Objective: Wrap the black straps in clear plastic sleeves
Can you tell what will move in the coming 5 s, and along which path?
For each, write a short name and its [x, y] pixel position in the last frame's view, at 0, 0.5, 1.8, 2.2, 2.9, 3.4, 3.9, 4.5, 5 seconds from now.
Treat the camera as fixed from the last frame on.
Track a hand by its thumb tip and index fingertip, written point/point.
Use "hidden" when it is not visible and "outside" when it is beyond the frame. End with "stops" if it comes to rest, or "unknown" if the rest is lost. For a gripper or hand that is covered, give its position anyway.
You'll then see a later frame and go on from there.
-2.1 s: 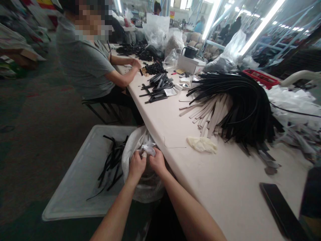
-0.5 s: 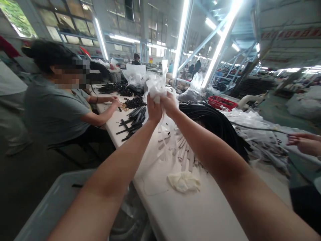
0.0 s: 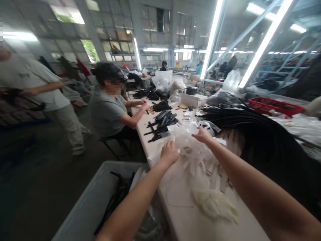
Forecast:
clear plastic sleeve: hidden hidden [211, 198] outside outside [278, 240] outside outside outside
black strap: hidden hidden hidden hidden hidden hidden hidden [276, 177] outside
left hand: [177, 152]/[174, 142] [176, 185]/[180, 180] [212, 196]/[213, 193] outside outside [183, 198]/[183, 195] outside outside outside
right hand: [191, 136]/[194, 130] [201, 170]/[199, 167] unknown

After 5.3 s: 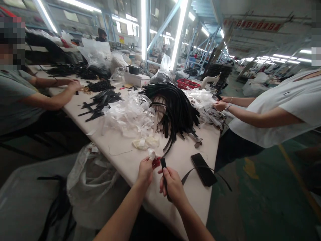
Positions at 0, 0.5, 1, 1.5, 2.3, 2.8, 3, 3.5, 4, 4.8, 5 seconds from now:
clear plastic sleeve: [152, 154] [155, 157] [153, 155] [159, 159] [145, 145] [153, 146] [156, 152] [159, 153] [162, 153] [162, 158] [159, 157]
black strap: [186, 177] [187, 189] [188, 187] [189, 191] [185, 198] [177, 206] [173, 202] [168, 193] [167, 183] [166, 188] [166, 188]
left hand: [156, 154]/[157, 157] [159, 158]/[161, 162] [159, 164]/[161, 166] [162, 172]/[166, 177] [159, 166]/[163, 170] [163, 169]/[165, 173] [163, 171]/[167, 175] [163, 170]/[167, 172] [166, 171]/[168, 173] [162, 166]/[163, 167] [163, 163]/[165, 164]
right hand: [164, 168]/[159, 174] [161, 172]/[157, 179] [161, 176]/[159, 184] [163, 180]/[160, 190] [160, 180]/[157, 188] [163, 184]/[162, 197] [165, 185]/[162, 196] [165, 185]/[161, 198] [166, 181]/[163, 194] [167, 186]/[164, 197] [166, 190]/[163, 203]

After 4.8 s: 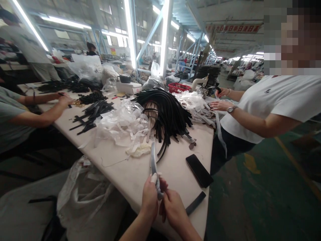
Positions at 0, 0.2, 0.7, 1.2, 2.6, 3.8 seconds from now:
clear plastic sleeve: [154, 163] [151, 163] [153, 160] [157, 165] [159, 171] [153, 150]
black strap: [160, 194] [159, 194] [160, 194] [166, 195] [172, 205] [165, 195]
left hand: [154, 171]/[156, 172] [154, 169]/[157, 169] [159, 173]/[162, 176] unknown
right hand: [160, 192]/[158, 204] [159, 196]/[157, 210] [160, 195]/[157, 213] [166, 200]/[164, 218] [171, 203]/[168, 215] [155, 155]/[153, 160]

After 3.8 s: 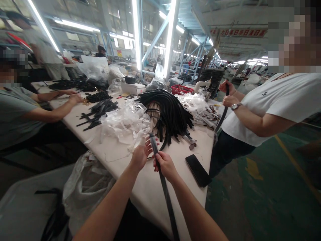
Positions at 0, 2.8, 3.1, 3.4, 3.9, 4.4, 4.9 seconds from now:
clear plastic sleeve: [154, 147] [169, 159] [173, 161] stops
black strap: [164, 182] [143, 150] [153, 160] stops
black strap: hidden hidden hidden [165, 202] [162, 208] [165, 208] [162, 166]
clear plastic sleeve: hidden hidden hidden [125, 143] [144, 156] [145, 164] [149, 163]
left hand: [147, 141]/[153, 140] [143, 151]/[142, 151] [130, 156]/[130, 154] [129, 147]/[129, 146] [147, 165]/[146, 164] [150, 170]/[152, 169] [155, 166]/[157, 164]

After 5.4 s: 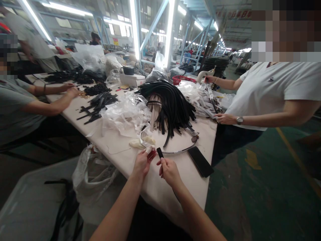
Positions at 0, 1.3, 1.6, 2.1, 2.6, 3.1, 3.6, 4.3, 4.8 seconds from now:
black strap: [163, 163] [162, 163] [171, 185] [171, 185] [160, 161] [159, 161] [157, 161] [151, 172] [153, 175]
clear plastic sleeve: [149, 149] [149, 149] [149, 149] [151, 151] [149, 148] [149, 148] [147, 148] [138, 155] [139, 161]
left hand: [152, 148]/[152, 148] [153, 149]/[152, 147] [153, 149]/[152, 149] [156, 152]/[157, 152] [151, 147]/[152, 149] [153, 149]/[154, 150] [153, 153]/[154, 155] [144, 162]/[147, 163] [152, 175]/[154, 182]
right hand: [161, 158]/[157, 166] [159, 158]/[156, 167] [159, 156]/[158, 160] [158, 154]/[157, 157] [158, 158]/[155, 170] [158, 160]/[155, 170] [157, 164]/[155, 171] [154, 176]/[151, 182] [153, 177]/[153, 188]

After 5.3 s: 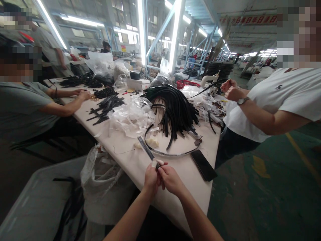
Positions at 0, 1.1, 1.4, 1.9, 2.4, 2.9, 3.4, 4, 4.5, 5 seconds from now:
black strap: [160, 171] [166, 180] [164, 173] [163, 169] [161, 164] [160, 167] [162, 168] [157, 160] [166, 179] [156, 160]
clear plastic sleeve: [147, 150] [146, 149] [146, 149] [137, 147] [140, 147] [143, 150] [149, 156] [149, 147] [167, 181] [160, 163]
left hand: [156, 159]/[160, 162] [154, 164]/[155, 172] [154, 162]/[156, 170] [157, 165]/[160, 171] [157, 162]/[160, 167] [157, 160]/[159, 159] [147, 155]/[150, 154] [142, 151]/[146, 150] [143, 131]/[145, 134] [151, 142]/[153, 143]
right hand: [158, 169]/[158, 178] [160, 171]/[158, 180] [160, 168]/[158, 176] [164, 171]/[163, 179] [166, 171]/[166, 179] [167, 175]/[166, 183] [173, 180]/[174, 189] [150, 152]/[150, 155] [140, 130]/[140, 126] [144, 103]/[141, 104]

